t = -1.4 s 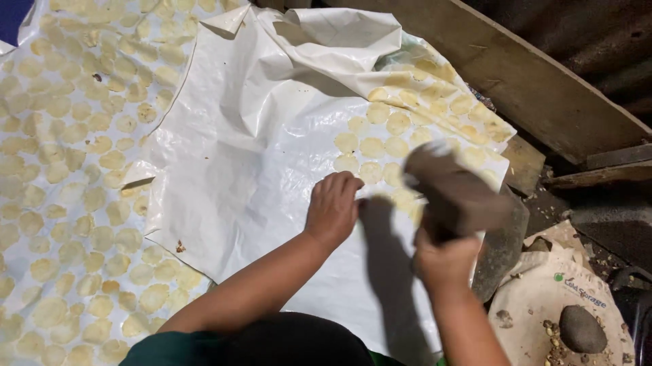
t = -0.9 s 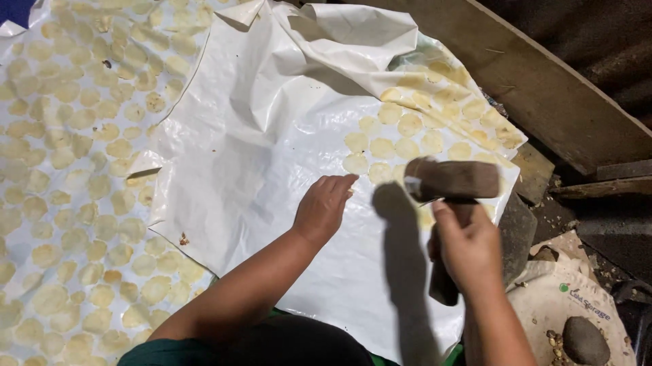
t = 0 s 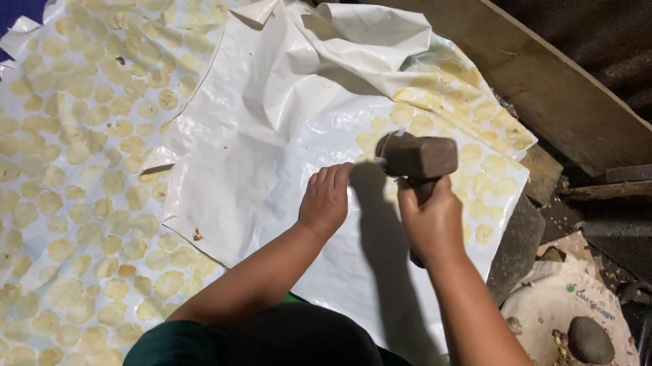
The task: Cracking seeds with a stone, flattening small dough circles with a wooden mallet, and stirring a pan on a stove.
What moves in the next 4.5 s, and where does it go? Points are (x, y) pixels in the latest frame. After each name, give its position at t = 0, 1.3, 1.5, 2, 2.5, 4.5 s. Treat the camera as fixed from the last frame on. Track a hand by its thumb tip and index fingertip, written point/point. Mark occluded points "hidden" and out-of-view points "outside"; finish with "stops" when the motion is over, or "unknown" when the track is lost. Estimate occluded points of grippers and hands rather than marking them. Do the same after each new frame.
brown mallet: (421, 178) (414, 287) (403, 291) (460, 262) (470, 252) (483, 275)
white plastic sheet partly covered with yellow discs: (338, 178) (389, 167) (378, 161) (438, 145) (441, 155) (581, 271)
left hand: (342, 177)/(353, 160) (413, 54)/(430, 102) (405, 80)/(421, 93) (441, 44)/(458, 48) (441, 187)/(446, 144) (322, 271)/(336, 263)
right hand: (397, 190)/(416, 187) (399, 303)/(408, 290) (396, 304)/(395, 299) (433, 284)/(440, 266) (443, 263)/(452, 258) outside

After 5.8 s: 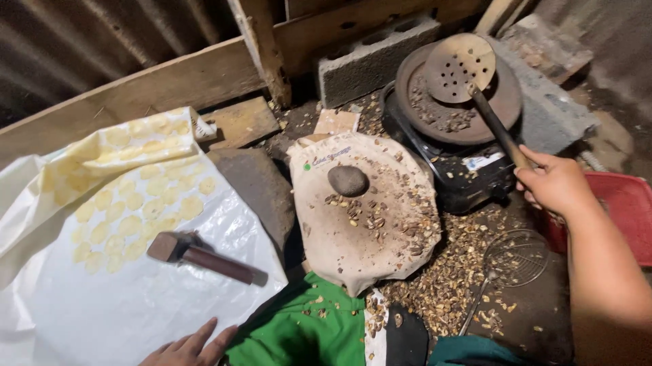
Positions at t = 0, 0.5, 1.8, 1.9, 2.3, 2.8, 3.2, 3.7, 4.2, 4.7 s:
perforated metal skimmer with wooden handle: (487, 112) (463, 124) stops
small handful of pale seeds: hidden hidden (348, 229) (349, 230) (355, 235) hidden hidden hidden (337, 253) (338, 246)
left hand: (219, 361)/(230, 330) (303, 246)/(305, 239) (347, 231)/(344, 222) (349, 231)/(348, 225) (355, 241)/(352, 229) (345, 240)/(345, 238) (337, 234)/(340, 232) (328, 233)/(331, 239) (334, 228)/(342, 237) (324, 227)/(345, 225)
right hand: (522, 172)/(519, 153) (344, 211)/(342, 204) (347, 227)/(348, 226) (352, 228)/(351, 227) (359, 231)/(358, 232) (363, 236)/(356, 232) (363, 224)/(360, 219) (347, 215)/(342, 211) (342, 239)/(334, 237) (352, 241)/(342, 235)

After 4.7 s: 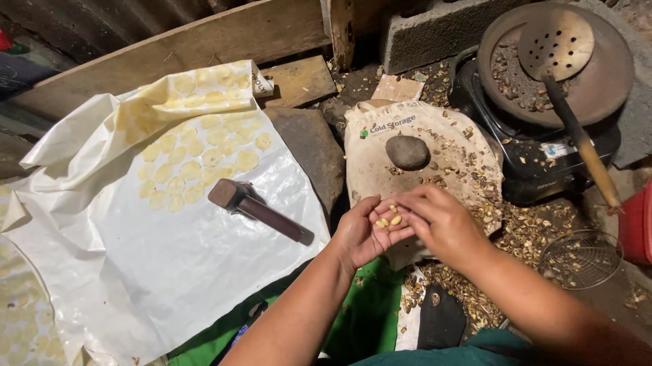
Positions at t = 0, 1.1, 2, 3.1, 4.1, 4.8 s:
brown mallet: (253, 207) (253, 207) (286, 117) (292, 173) (297, 173) (283, 144)
left hand: (377, 198)/(400, 198) (133, 158)/(143, 158) (264, 157)/(262, 156) (236, 170)/(224, 165) (205, 184)/(200, 180) (190, 192)/(190, 189)
right hand: (411, 214)/(400, 206) (265, 228)/(266, 209) (267, 124)/(273, 115) (276, 184)/(302, 167) (277, 185)/(303, 165) (252, 160)/(279, 149)

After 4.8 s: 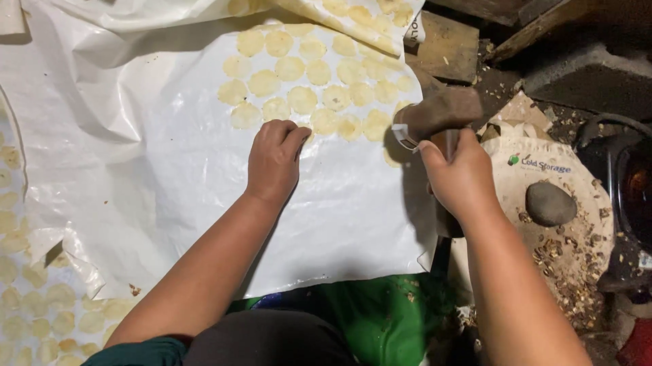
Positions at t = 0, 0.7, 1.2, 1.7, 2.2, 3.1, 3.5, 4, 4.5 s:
brown mallet: (441, 137) (431, 169) (409, 144) (386, 178) (386, 178) (386, 178) (386, 178) (410, 157) (427, 141)
white plastic sheet partly covered with yellow discs: (224, 132) (224, 132) (224, 132) (224, 132) (249, 141) (259, 120) (250, 113) (246, 132) (254, 125)
left hand: (303, 138)/(306, 134) (357, 158)/(359, 140) (321, 159)/(321, 157) (37, 153)/outside (35, 164)/(31, 172) outside outside (344, 172)/(344, 120) (367, 169)/(361, 112)
right hand: (418, 147)/(445, 146) (406, 183)/(423, 163) (384, 159)/(418, 147) (442, 96)/(449, 93) (398, 31)/(404, 55) (480, 59)/(479, 58) (501, 75)/(503, 78) (398, 167)/(420, 162) (412, 145)/(447, 137)

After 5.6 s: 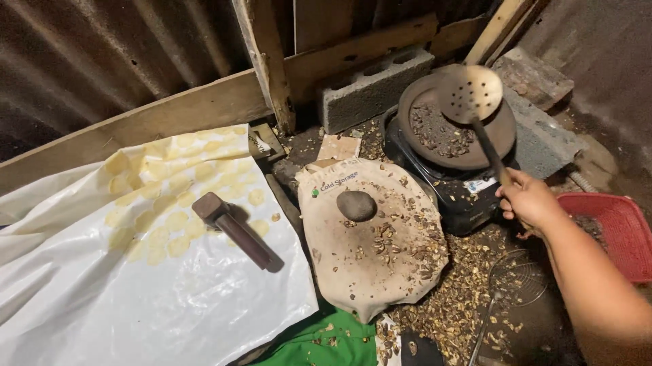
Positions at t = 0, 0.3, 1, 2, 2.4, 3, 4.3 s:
perforated metal skimmer with wooden handle: (484, 137) (488, 135) (497, 133) (486, 158) (481, 162) (494, 151) (478, 158)
right hand: (502, 187)/(503, 171) (506, 204)/(514, 178) (515, 202)/(519, 174) (538, 207)/(522, 192) (535, 209)/(516, 194) (557, 181)/(547, 172) (550, 190)/(539, 183)

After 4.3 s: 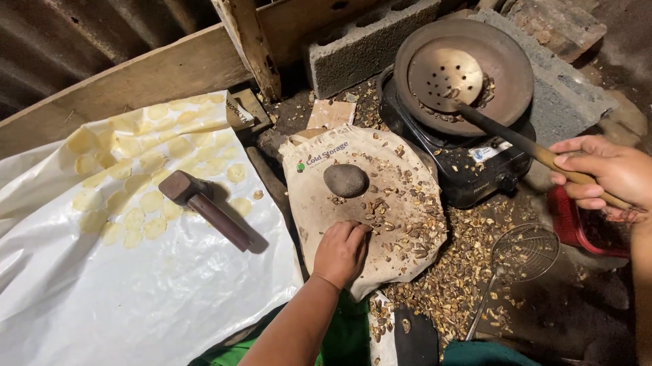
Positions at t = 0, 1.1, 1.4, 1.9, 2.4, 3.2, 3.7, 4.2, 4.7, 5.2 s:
perforated metal skimmer with wooden handle: (484, 122) (460, 120) (474, 103) (473, 114) stops
round grey stone: (345, 180) (345, 180) (345, 180) (345, 180) (345, 180) (360, 217) (378, 213) (363, 201) (359, 206) (348, 199)
left hand: (367, 237)/(368, 226) (349, 135)/(363, 139) (343, 155)/(354, 149) (293, 230)/(298, 221) (319, 233)/(322, 235) (344, 221)/(342, 213) (358, 216)/(346, 210) (332, 229)/(333, 218) (342, 214)/(328, 190) (347, 228)/(325, 201)
right hand: (566, 160)/(554, 151) (556, 196)/(550, 167) (552, 182)/(547, 156) (356, 222)/(346, 212) (348, 199)/(337, 167) (359, 227)/(360, 202) (373, 219)/(383, 200) (353, 210)/(363, 189) (361, 218)/(360, 196) (347, 208)/(348, 185)

